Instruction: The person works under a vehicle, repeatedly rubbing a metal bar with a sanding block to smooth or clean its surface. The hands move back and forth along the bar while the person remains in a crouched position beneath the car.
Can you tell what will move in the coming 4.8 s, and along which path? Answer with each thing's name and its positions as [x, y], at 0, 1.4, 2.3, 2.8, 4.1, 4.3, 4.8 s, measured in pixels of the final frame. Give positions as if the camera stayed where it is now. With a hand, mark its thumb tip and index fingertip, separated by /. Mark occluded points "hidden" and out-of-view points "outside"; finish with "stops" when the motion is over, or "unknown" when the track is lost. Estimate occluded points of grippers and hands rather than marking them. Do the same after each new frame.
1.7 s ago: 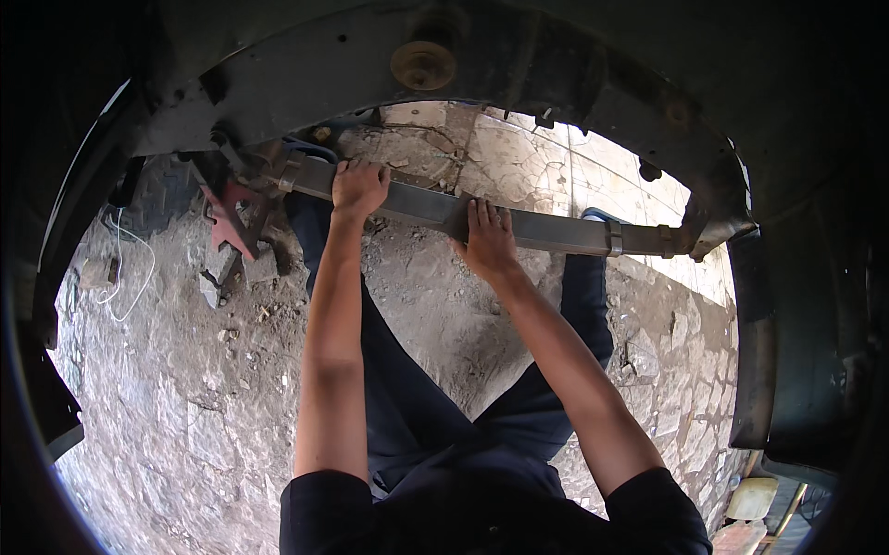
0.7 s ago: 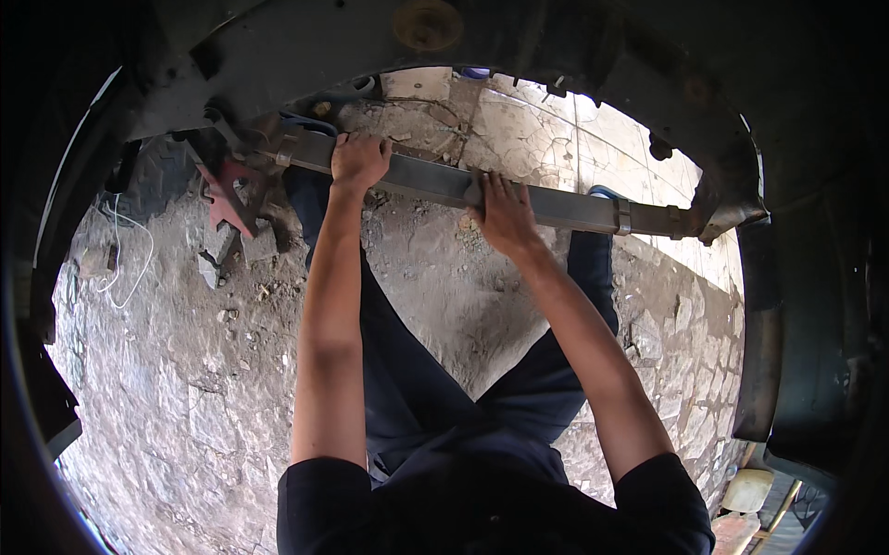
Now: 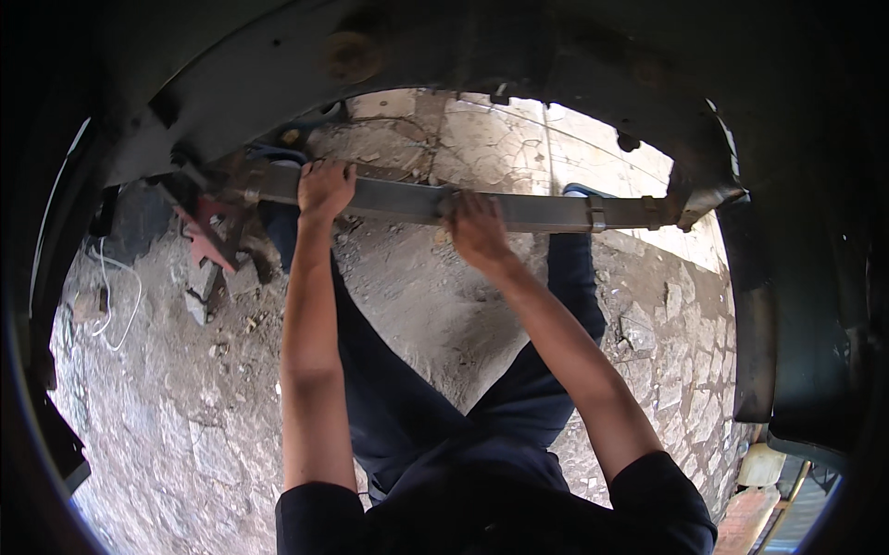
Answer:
dark sandpaper pad: [463, 208] [484, 223] [465, 224] [491, 216] [477, 222] [489, 216] [487, 217]
right hand: [449, 214]/[459, 190] [468, 234]/[485, 203] [453, 258]/[472, 205] [470, 251]/[489, 200] [467, 252]/[487, 200] [473, 249]/[492, 198] [472, 242]/[494, 192]

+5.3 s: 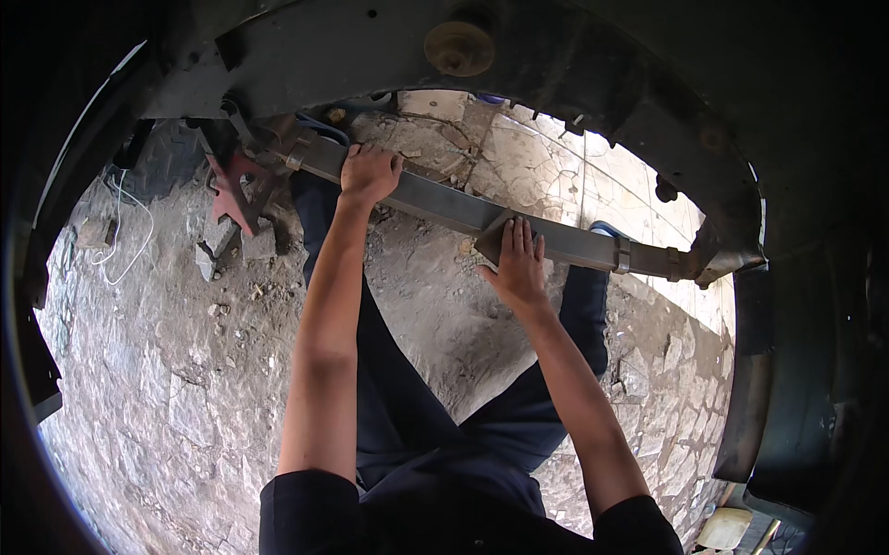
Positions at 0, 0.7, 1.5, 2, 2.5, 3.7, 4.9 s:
dark sandpaper pad: [501, 240] [502, 239] [504, 240] [505, 241] [516, 228] [486, 231] [499, 220]
left hand: [397, 158]/[387, 161] [442, 181]/[426, 186] stops

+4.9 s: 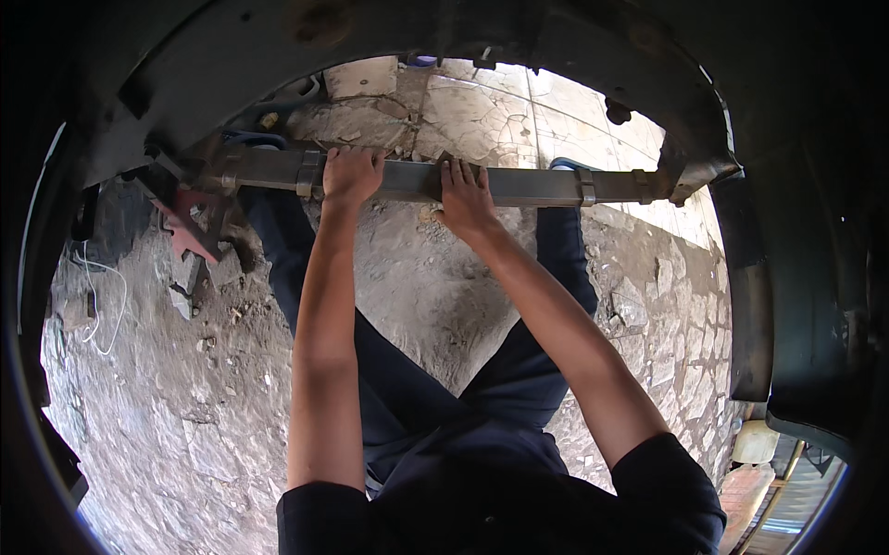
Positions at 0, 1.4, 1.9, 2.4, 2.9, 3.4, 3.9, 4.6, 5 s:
dark sandpaper pad: [450, 180] [423, 181] [475, 191] [480, 194] [476, 199] [479, 193] [464, 201] [488, 196] [475, 198]
right hand: [431, 218]/[442, 166] [420, 208]/[429, 170] [445, 223]/[464, 174] [456, 227]/[469, 181] [458, 222]/[474, 177] [457, 224]/[474, 178] [453, 233]/[462, 183] [469, 224]/[481, 172] [461, 228]/[471, 176]

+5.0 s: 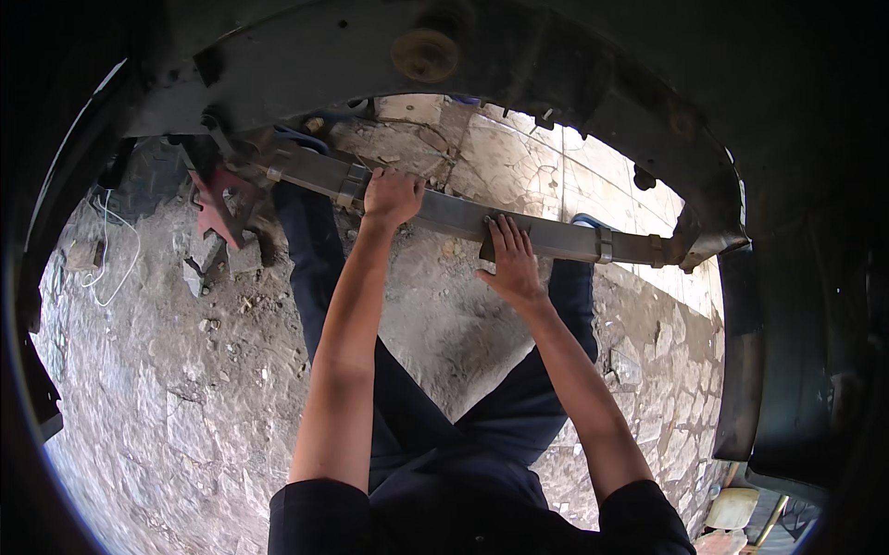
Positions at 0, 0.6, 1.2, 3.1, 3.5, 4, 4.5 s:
dark sandpaper pad: [501, 240] [504, 241] [520, 239] [497, 246] [508, 238] [510, 237] [521, 228]

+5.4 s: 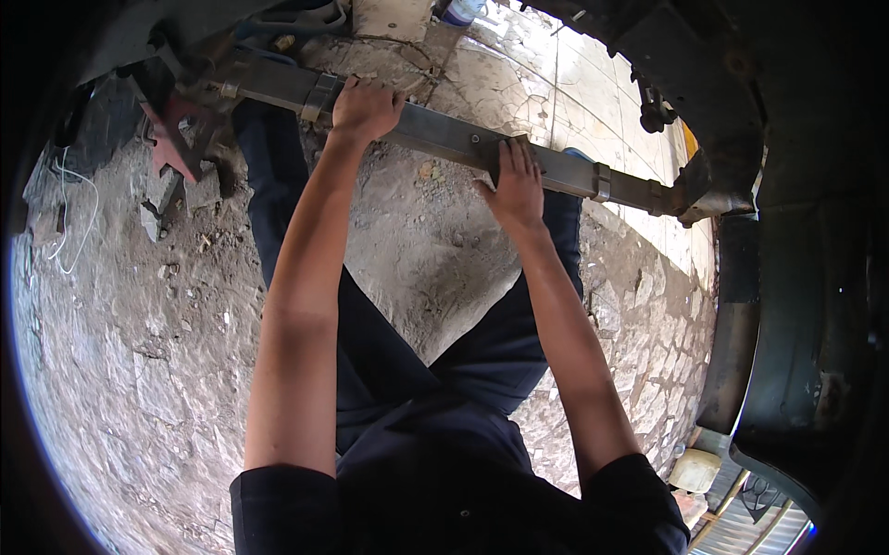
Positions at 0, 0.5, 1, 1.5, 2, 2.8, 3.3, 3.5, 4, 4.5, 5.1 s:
dark sandpaper pad: [510, 161] [493, 164] [467, 167] [495, 165] [503, 162] [491, 169] [518, 177] [504, 177] [498, 168] stops
left hand: [398, 94]/[382, 100] [398, 95]/[381, 97] [395, 96]/[381, 98] [396, 96]/[382, 99] [397, 95]/[383, 99] [396, 93]/[379, 98] [394, 93]/[377, 96] [394, 93]/[376, 95] [442, 121]/[428, 114] [440, 124]/[428, 115] [446, 156]/[432, 115]
right hand: [472, 183]/[496, 142] [470, 181]/[491, 139] [454, 196]/[482, 143] [469, 192]/[493, 141] [480, 190]/[505, 141] [492, 192]/[515, 148] [504, 198]/[526, 157] [494, 196]/[515, 155] [479, 178]/[496, 141] [474, 191]/[508, 146] [475, 190]/[508, 149]

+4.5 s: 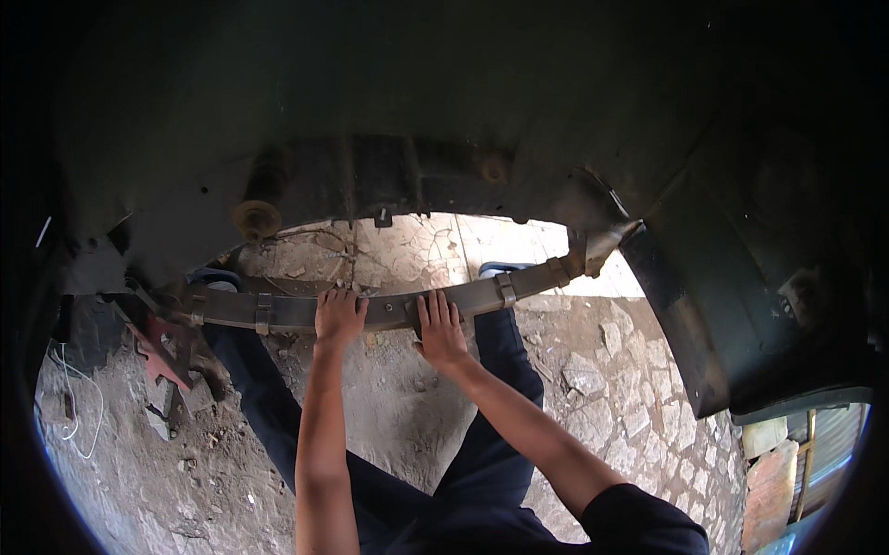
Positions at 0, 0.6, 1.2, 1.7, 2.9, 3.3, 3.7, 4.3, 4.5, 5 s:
dark sandpaper pad: [431, 316] [429, 316] [435, 316] [455, 299] [433, 306] [413, 319] [413, 315] [423, 314] [444, 298] [413, 308]
left hand: [365, 301]/[355, 296] [380, 326]/[357, 295] [375, 334]/[356, 294] stops
right hand: [414, 344]/[424, 297] [415, 343]/[425, 300] [429, 323]/[429, 300] [432, 306]/[436, 287] [410, 344]/[411, 301] [412, 347]/[407, 306] [412, 347]/[409, 303] [415, 349]/[411, 302] [423, 341]/[424, 293] [409, 349]/[408, 299]

